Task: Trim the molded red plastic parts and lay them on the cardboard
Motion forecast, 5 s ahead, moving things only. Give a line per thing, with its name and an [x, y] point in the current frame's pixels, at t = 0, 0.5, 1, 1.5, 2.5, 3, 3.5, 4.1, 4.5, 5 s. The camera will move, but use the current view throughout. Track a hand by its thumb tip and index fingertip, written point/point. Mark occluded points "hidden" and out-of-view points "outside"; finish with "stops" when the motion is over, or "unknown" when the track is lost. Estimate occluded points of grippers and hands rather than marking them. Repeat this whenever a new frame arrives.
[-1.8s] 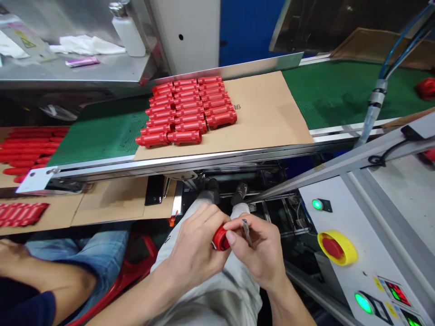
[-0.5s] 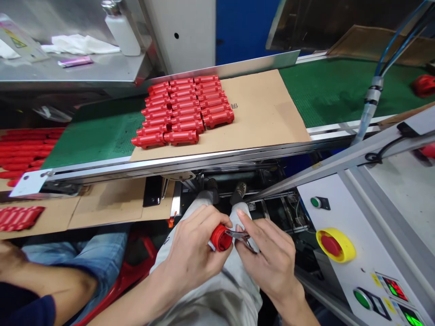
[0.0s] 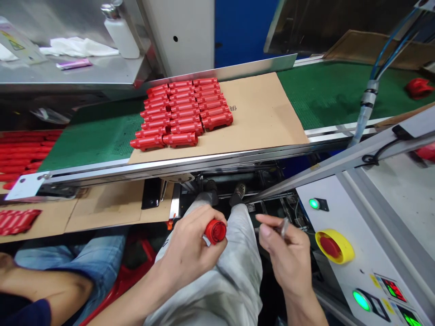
metal cutting nippers: [284, 227] [248, 236] [244, 240] [243, 236] [242, 235] [244, 238] [247, 238] [248, 244] stops
red molded plastic part: [215, 232] [218, 235] [220, 239] [220, 237] [222, 236] [221, 236] [223, 241] [222, 248] stops
left hand: [217, 235]/[224, 233] [222, 239]/[232, 227] [223, 242]/[231, 233] [224, 237]/[230, 229] [225, 234]/[229, 222] [226, 237]/[230, 230] [225, 242]/[231, 238] [223, 252]/[230, 252] [224, 254]/[226, 257] [223, 252]/[226, 255]
right hand: [261, 227]/[253, 216] [254, 240]/[246, 212] [250, 241]/[243, 214] [248, 239]/[245, 213] [249, 240]/[246, 215] [244, 238]/[238, 217] [246, 241]/[239, 215] [245, 242]/[236, 219] [244, 244]/[233, 222] [245, 241]/[233, 222]

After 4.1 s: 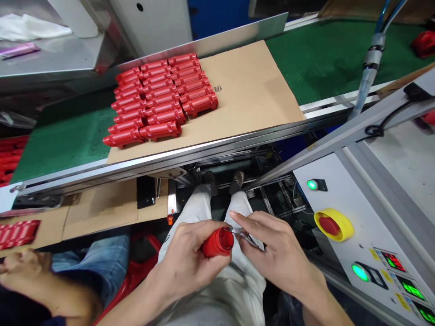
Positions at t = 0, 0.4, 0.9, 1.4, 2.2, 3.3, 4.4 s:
metal cutting nippers: [245, 236] [246, 237] [246, 235] [269, 213] [259, 214] [253, 237] [227, 253]
red molded plastic part: [218, 243] [218, 244] [217, 243] [217, 241] [218, 239] [201, 232] [194, 230]
left hand: [219, 246]/[226, 246] [221, 248]/[223, 252] [219, 246]/[223, 249] [219, 245]/[227, 245] [228, 239]/[229, 234] [213, 237]/[197, 251] [213, 238]/[209, 197]
right hand: [242, 234]/[229, 213] [241, 236]/[227, 215] [242, 233]/[227, 216] [254, 222]/[245, 217] [239, 226]/[234, 222] [242, 252]/[234, 215] [235, 256]/[216, 232]

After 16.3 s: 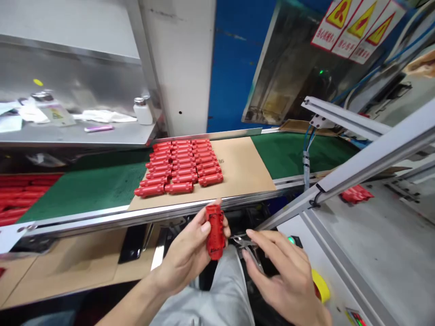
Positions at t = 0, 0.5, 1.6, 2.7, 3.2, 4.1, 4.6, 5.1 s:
metal cutting nippers: [246, 245] [251, 252] [245, 263] [251, 266] [249, 270] [254, 277] [251, 271] [251, 272]
red molded plastic part: [215, 231] [213, 247] hidden [216, 272] [215, 276] [215, 271] [218, 276] [218, 277]
left hand: [210, 222]/[218, 207] [219, 246]/[200, 254] unknown
right hand: [255, 251]/[249, 233] [255, 258]/[251, 239] [248, 266]/[243, 245] [259, 268]/[252, 246] [257, 274]/[249, 250] [255, 277]/[253, 253] [255, 274]/[251, 249] [253, 275]/[249, 251]

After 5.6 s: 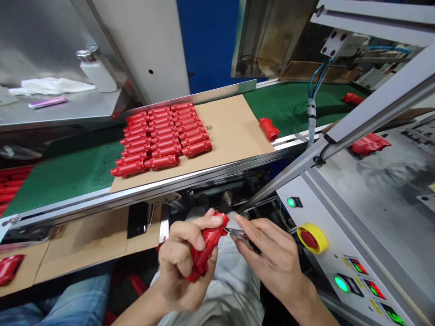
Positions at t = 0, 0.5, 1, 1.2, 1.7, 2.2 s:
metal cutting nippers: [241, 235] [263, 226] [238, 234] [238, 234] [240, 240] [240, 242]
red molded plastic part: [206, 246] [205, 233] [218, 248] [218, 251] [217, 247] [219, 250]
left hand: [213, 243]/[187, 273] [212, 238]/[216, 221] [215, 260]/[228, 216] [216, 260]/[231, 219] [213, 257]/[227, 215] [216, 260]/[230, 217]
right hand: [241, 238]/[234, 217] [249, 230]/[243, 225] [220, 241]/[216, 241] [220, 242]/[217, 244] [244, 237]/[231, 217] [244, 239]/[233, 220]

